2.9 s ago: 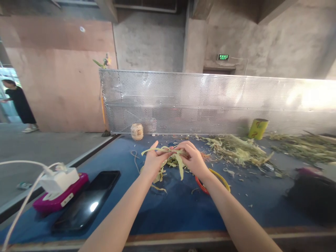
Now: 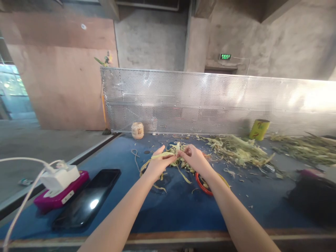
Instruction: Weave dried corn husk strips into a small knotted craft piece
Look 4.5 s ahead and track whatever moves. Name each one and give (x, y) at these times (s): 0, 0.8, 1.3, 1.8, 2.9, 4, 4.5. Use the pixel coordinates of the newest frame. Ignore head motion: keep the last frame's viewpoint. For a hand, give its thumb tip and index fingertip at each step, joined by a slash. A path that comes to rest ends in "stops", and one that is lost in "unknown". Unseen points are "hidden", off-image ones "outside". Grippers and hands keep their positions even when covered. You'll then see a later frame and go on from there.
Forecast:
left hand: (177, 156)/(175, 150) (178, 160)/(169, 146) (181, 157)/(169, 140) (179, 154)/(171, 141) (180, 157)/(173, 145) (180, 154)/(178, 155) (177, 153)/(175, 154)
right hand: (178, 152)/(182, 155) (175, 158)/(168, 157) (179, 153)/(174, 151) (183, 148)/(175, 155) (183, 146)/(184, 150) (180, 153)/(170, 150) (184, 154)/(171, 151)

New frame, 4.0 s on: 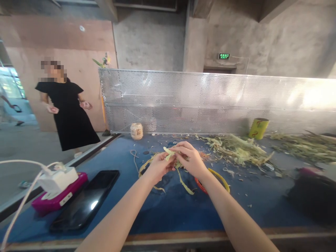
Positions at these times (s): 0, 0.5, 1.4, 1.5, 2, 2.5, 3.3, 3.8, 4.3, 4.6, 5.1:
woven corn husk strips: (173, 155) (173, 157) (176, 157) (176, 157) (174, 156) (175, 151) (179, 148) (175, 148) (169, 148) (175, 150) (175, 152)
left hand: (179, 154)/(177, 156) (175, 153)/(173, 154) (174, 158)/(170, 148) (174, 157)/(169, 149) (172, 155)/(168, 149) (172, 152)/(167, 141) (179, 159)/(163, 143) (174, 152)/(157, 142) (166, 144)/(147, 134) (174, 152)/(153, 141) (178, 157)/(157, 141)
right hand: (178, 154)/(169, 150) (183, 154)/(169, 151) (186, 153)/(175, 153) (185, 152)/(175, 153) (183, 153)/(172, 147) (171, 157)/(172, 152) (183, 144)/(184, 146) (183, 145)/(183, 147) (174, 153)/(172, 157) (176, 150)/(175, 152) (178, 148)/(178, 149)

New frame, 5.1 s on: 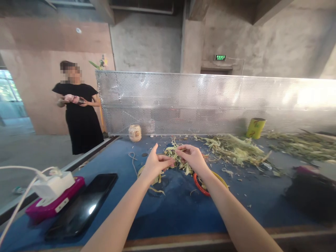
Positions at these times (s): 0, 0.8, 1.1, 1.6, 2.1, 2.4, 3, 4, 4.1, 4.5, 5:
woven corn husk strips: (174, 153) (177, 155) (172, 155) (169, 151) (174, 155) (175, 154) (165, 167) (164, 167) (164, 168) (164, 168) (160, 172)
left hand: (177, 159)/(155, 143) (178, 157)/(162, 140) (175, 156)/(158, 139) (169, 149)/(151, 139) (176, 157)/(159, 136) (177, 161)/(163, 135) (173, 176)/(147, 151) (163, 173)/(131, 155) (164, 174)/(134, 155) (165, 177)/(141, 157) (166, 174)/(138, 156)
right hand: (177, 150)/(177, 151) (181, 149)/(179, 142) (175, 152)/(177, 141) (177, 153)/(178, 149) (174, 157)/(170, 156) (173, 155)/(176, 159) (166, 161)/(170, 169) (165, 164)/(163, 169) (163, 168)/(163, 170) (168, 157)/(166, 163) (163, 163)/(154, 158)

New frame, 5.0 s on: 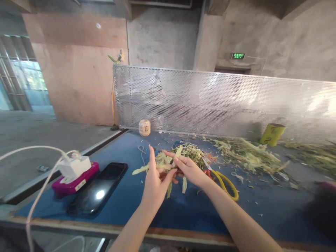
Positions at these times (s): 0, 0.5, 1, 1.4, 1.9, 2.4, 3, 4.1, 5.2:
left hand: (175, 169)/(148, 149) (176, 171)/(153, 153) (171, 168)/(149, 154) (173, 168)/(153, 153) (177, 172)/(160, 155) (166, 165)/(151, 154) (168, 166)/(151, 153) (169, 169)/(153, 152) (173, 170)/(158, 150)
right hand: (173, 158)/(163, 153) (177, 153)/(172, 151) (176, 166)/(172, 159) (174, 159)/(174, 167) (172, 161)/(177, 167) (174, 171)/(164, 169) (171, 166)/(171, 167) (174, 166)/(175, 166) (173, 166)/(174, 170)

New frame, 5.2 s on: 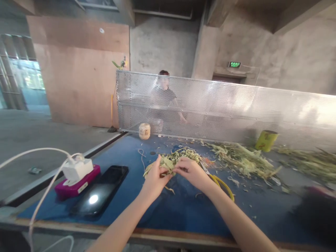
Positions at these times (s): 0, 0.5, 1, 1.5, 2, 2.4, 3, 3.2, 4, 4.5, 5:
woven corn husk strips: (169, 167) (178, 160) (175, 159) (173, 158) (170, 160) (172, 162) (172, 166) (175, 166) (175, 163) (175, 163) (171, 161)
left hand: (174, 174)/(160, 154) (182, 166)/(174, 147) (179, 164)/(167, 147) (176, 163)/(162, 147) (175, 162)/(160, 147) (178, 167)/(163, 145) (179, 165)/(174, 154) (178, 164)/(170, 151) (177, 166)/(170, 152) (177, 163)/(170, 152) (176, 160)/(177, 157)
right hand: (174, 170)/(174, 174) (180, 163)/(186, 166) (177, 156)/(180, 162) (175, 160)/(174, 161) (173, 155)/(172, 157) (172, 159)/(172, 160) (174, 163)/(179, 166) (178, 160)/(183, 164) (177, 160)/(181, 158) (176, 164)/(178, 161) (175, 162)/(169, 149)

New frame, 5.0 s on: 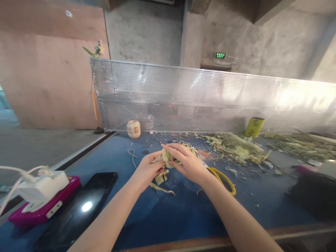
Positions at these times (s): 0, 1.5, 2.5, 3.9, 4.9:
left hand: (171, 159)/(173, 154) (164, 152)/(158, 143) (168, 155)/(158, 143) (176, 167)/(164, 145) (170, 162)/(160, 141)
right hand: (171, 161)/(162, 147) (167, 164)/(168, 172) (175, 154)/(176, 162) (176, 150)/(176, 150) (173, 164)/(171, 163)

